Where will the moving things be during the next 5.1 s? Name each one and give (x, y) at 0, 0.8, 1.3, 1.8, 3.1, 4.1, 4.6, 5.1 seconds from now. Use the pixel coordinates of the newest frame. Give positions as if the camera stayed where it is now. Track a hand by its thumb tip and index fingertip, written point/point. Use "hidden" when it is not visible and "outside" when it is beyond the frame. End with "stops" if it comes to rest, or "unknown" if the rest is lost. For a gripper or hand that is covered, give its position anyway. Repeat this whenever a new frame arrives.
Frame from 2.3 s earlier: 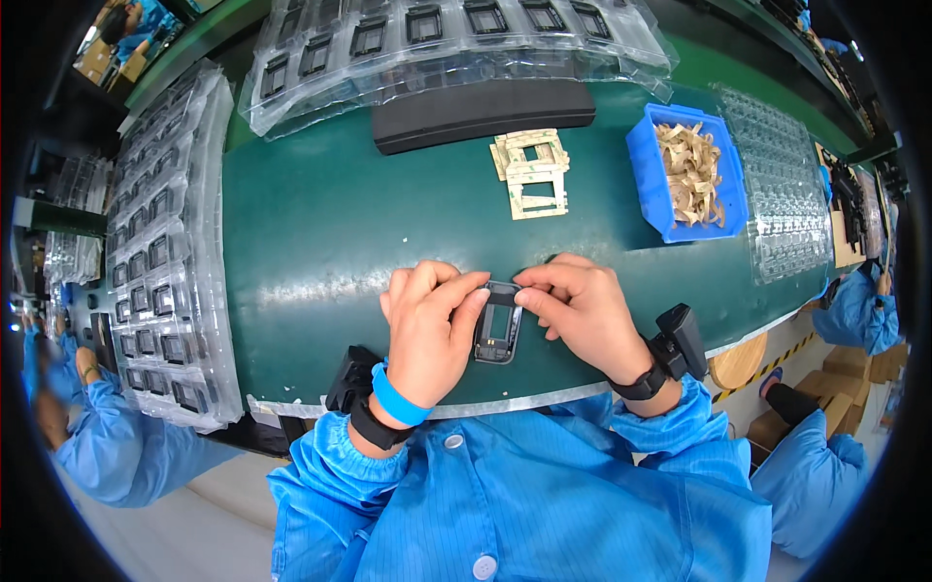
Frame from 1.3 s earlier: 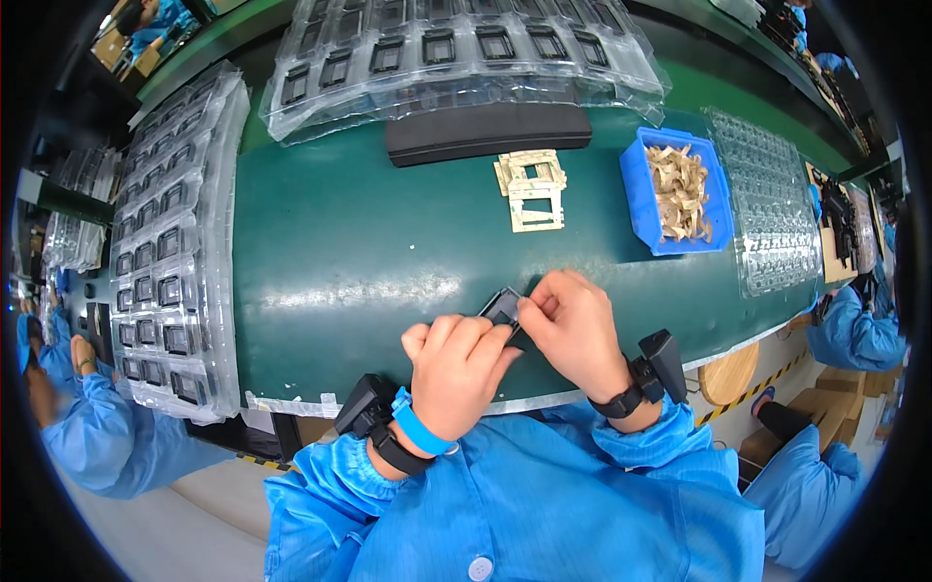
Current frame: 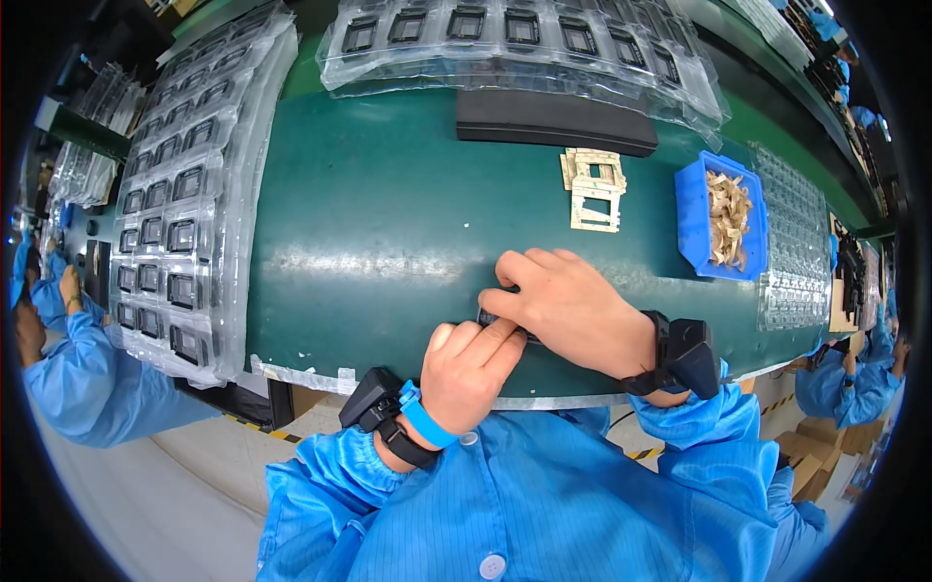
black plastic housing: (492, 319) (486, 317) (516, 316) (511, 324) (521, 313) (519, 332) stops
tan backing paper strip: hidden hidden (610, 285) (744, 209) hidden hidden hidden hidden
tan backing paper strip: hidden hidden hidden hidden hidden hidden (518, 308) (517, 334)
left hand: (507, 351)/(517, 335) (497, 349)/(516, 334) (494, 347)/(514, 334) (500, 355)/(502, 328) (505, 315)/(495, 315) (518, 360)/(509, 326) (520, 358)/(508, 327) (518, 354)/(506, 305)
right hand: (518, 317)/(503, 306) (505, 305)/(503, 298) (636, 279)/(633, 271) (744, 223)/(749, 219) (546, 321)/(554, 329) (523, 314)/(536, 300) (539, 305)/(549, 299) (537, 342)/(545, 333)

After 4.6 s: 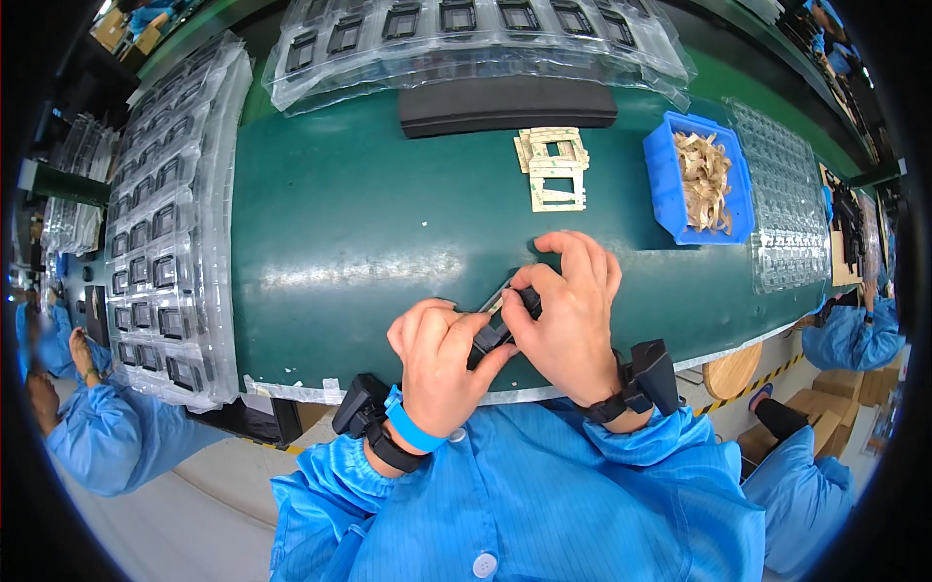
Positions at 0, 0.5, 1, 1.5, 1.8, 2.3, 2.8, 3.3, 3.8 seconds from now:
black plastic housing: (501, 320) (498, 319) (483, 317) (492, 311) (490, 313) (493, 308) (643, 39) (635, 56) hidden
tan backing paper strip: (492, 301) (492, 329) hidden hidden hidden hidden hidden hidden hidden
left hand: (503, 351)/(485, 322) (502, 348)/(479, 300) (464, 345)/(422, 275) (486, 339)/(436, 265) (488, 342)/(436, 262) (484, 337)/(435, 258) (486, 333)/(454, 281) (483, 330)/(466, 289) (492, 320)/(483, 292)
right hand: (514, 296)/(523, 288) (515, 334)/(520, 325) (715, 179)/(722, 164) (518, 324)/(482, 311) (517, 312)/(477, 310) (539, 303)/(516, 284) (674, 36)/(683, 45) (654, 39)/(655, 40) (617, 10)/(626, 12)

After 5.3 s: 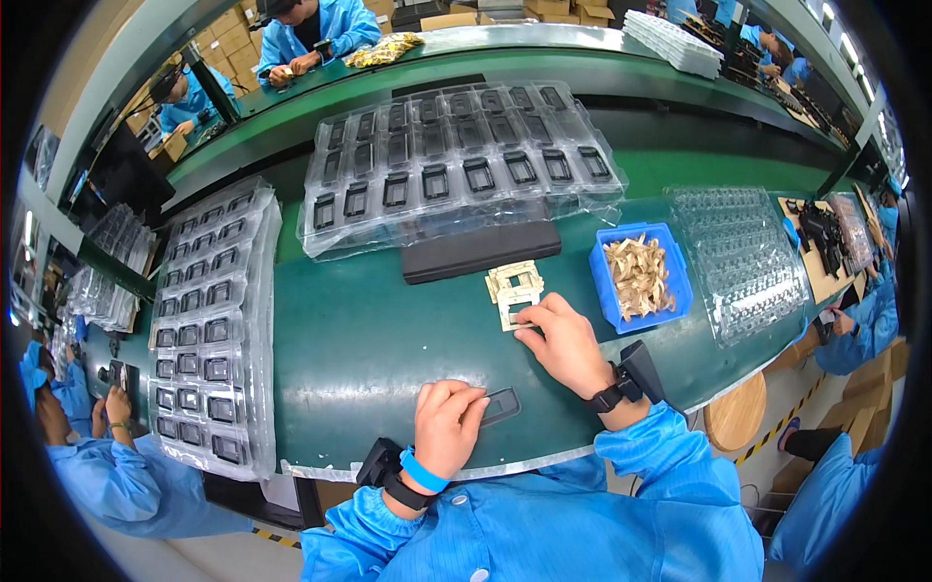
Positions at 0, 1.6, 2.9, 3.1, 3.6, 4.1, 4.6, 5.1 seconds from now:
adhesive frame gasket: (518, 307) (512, 335) (522, 369) (515, 361) (501, 357) (612, 305) (674, 278) (582, 325)
cream backing paper piece: hidden hidden hidden hidden hidden (518, 353) (613, 306) hidden
left hand: (482, 402)/(480, 393) (489, 363)/(496, 362) (485, 381)/(498, 383) (488, 381)/(488, 368) (498, 389)/(496, 388) (515, 367)/(521, 367) (608, 302)/(596, 302) (573, 325)/(571, 332)
right hand: (520, 334)/(523, 324) (502, 364)/(508, 357) (547, 358)/(536, 357) (538, 357)/(535, 351) (519, 399)/(514, 379) (635, 309)/(640, 306) (680, 284)/(683, 281) (581, 370)/(588, 359)

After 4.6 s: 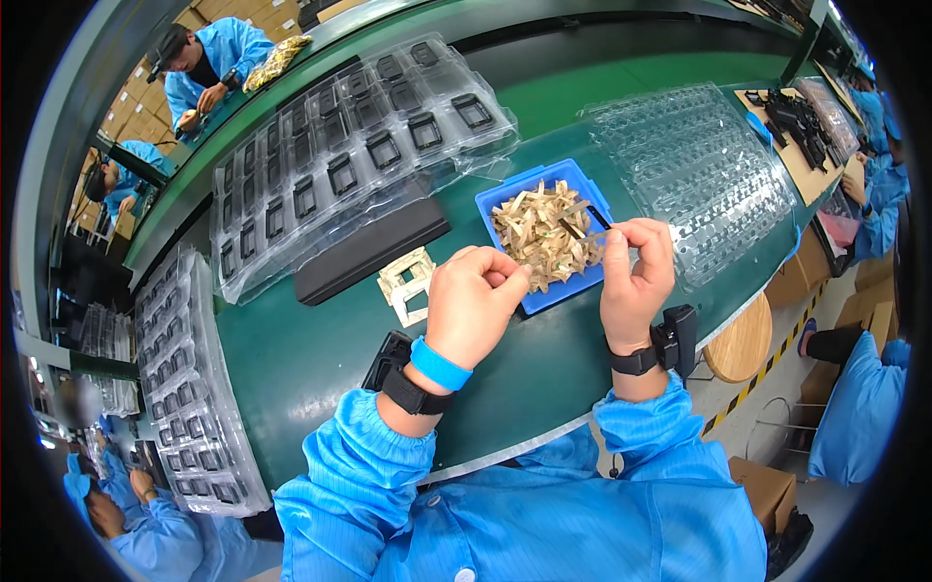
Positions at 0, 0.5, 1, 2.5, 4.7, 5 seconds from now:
adhesive frame gasket: (594, 230) (471, 322) (420, 397) (430, 409) stops
left hand: (523, 273)/(513, 274) (466, 320)/(474, 325) (416, 403)/(413, 403) (427, 443)/(413, 432) (425, 442)/(410, 427) (424, 438)/(400, 422)
right hand: (610, 233)/(612, 228) (497, 363)/(490, 357) (434, 398)/(438, 384) (444, 407)/(453, 403) (444, 407)/(453, 405) (435, 403)/(442, 401)

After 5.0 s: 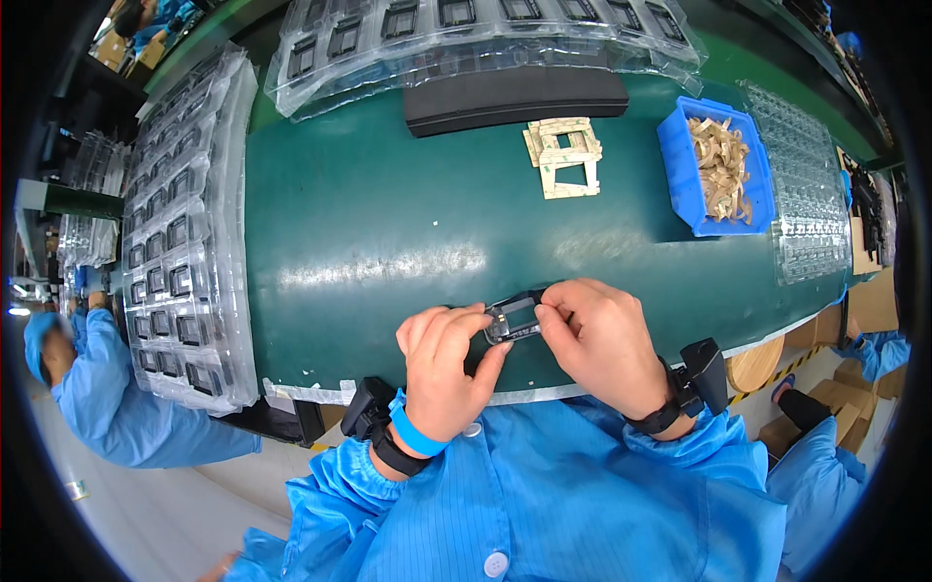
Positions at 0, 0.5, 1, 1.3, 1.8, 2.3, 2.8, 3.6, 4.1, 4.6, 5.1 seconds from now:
black plastic housing: (515, 317) (528, 301) (526, 301) (526, 304) (528, 306) (525, 303) (506, 319) (485, 323) (502, 323) (505, 318) (514, 321)
adhesive frame gasket: (521, 314) (532, 293) (529, 294) (529, 297) (530, 297) (532, 300) (511, 319) hidden hidden (511, 318) (522, 321)
left hand: (499, 348)/(487, 323) (536, 352)/(502, 331) (505, 272)/(509, 250) (513, 274)/(515, 260) (518, 276)/(517, 264) (531, 346)/(540, 329) (497, 353)/(514, 338) (501, 353)/(518, 333) (498, 355)/(514, 335) (487, 349)/(504, 339) (512, 349)/(508, 318)
right hand: (545, 309)/(550, 308) (571, 273)/(568, 255) (551, 283)/(549, 262) (548, 279)/(547, 262) (548, 270)/(556, 272) (557, 297)/(570, 303) (551, 319)/(533, 297) (505, 317)/(492, 310) (505, 312)/(497, 304) (709, 208)/(710, 201) (631, 245)/(633, 236)

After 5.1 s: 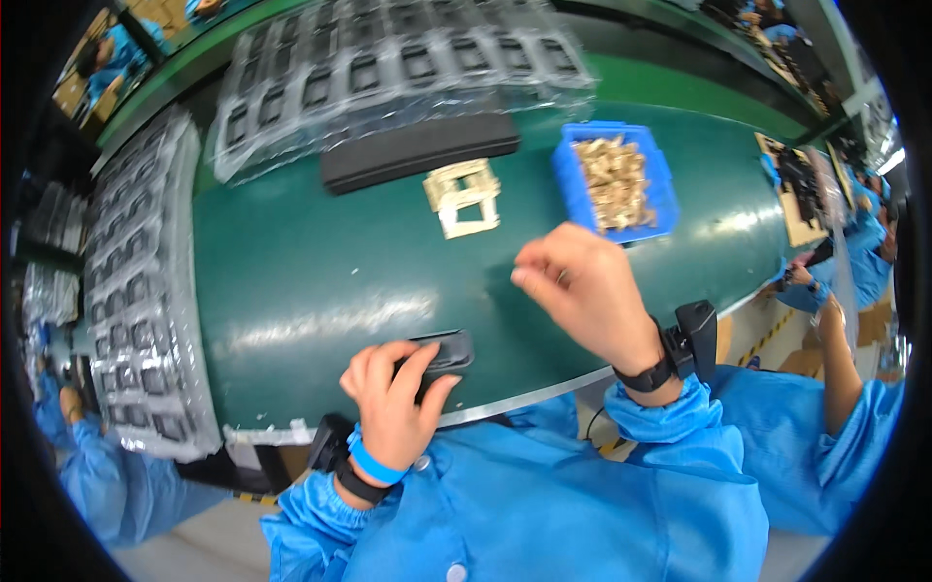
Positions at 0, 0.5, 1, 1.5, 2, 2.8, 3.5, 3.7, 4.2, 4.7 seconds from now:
tan backing paper strip: hidden hidden hidden hidden (440, 327) (458, 351) hidden hidden hidden hidden
left hand: (441, 378)/(431, 349) (424, 342)/(419, 328) (424, 349)/(409, 327) (445, 375)/(416, 345) (455, 377)/(429, 354) (455, 374)/(418, 331) (436, 360)/(410, 316) (436, 339)/(425, 316) unknown
right hand: (528, 266)/(530, 258) (442, 337)/(453, 337) (468, 333)/(466, 323) (445, 352)/(439, 333) (451, 328)/(462, 318) (484, 340)/(485, 330) (510, 288)/(507, 269) (457, 327)/(451, 313) (441, 335)/(437, 327) (462, 324)/(469, 324)

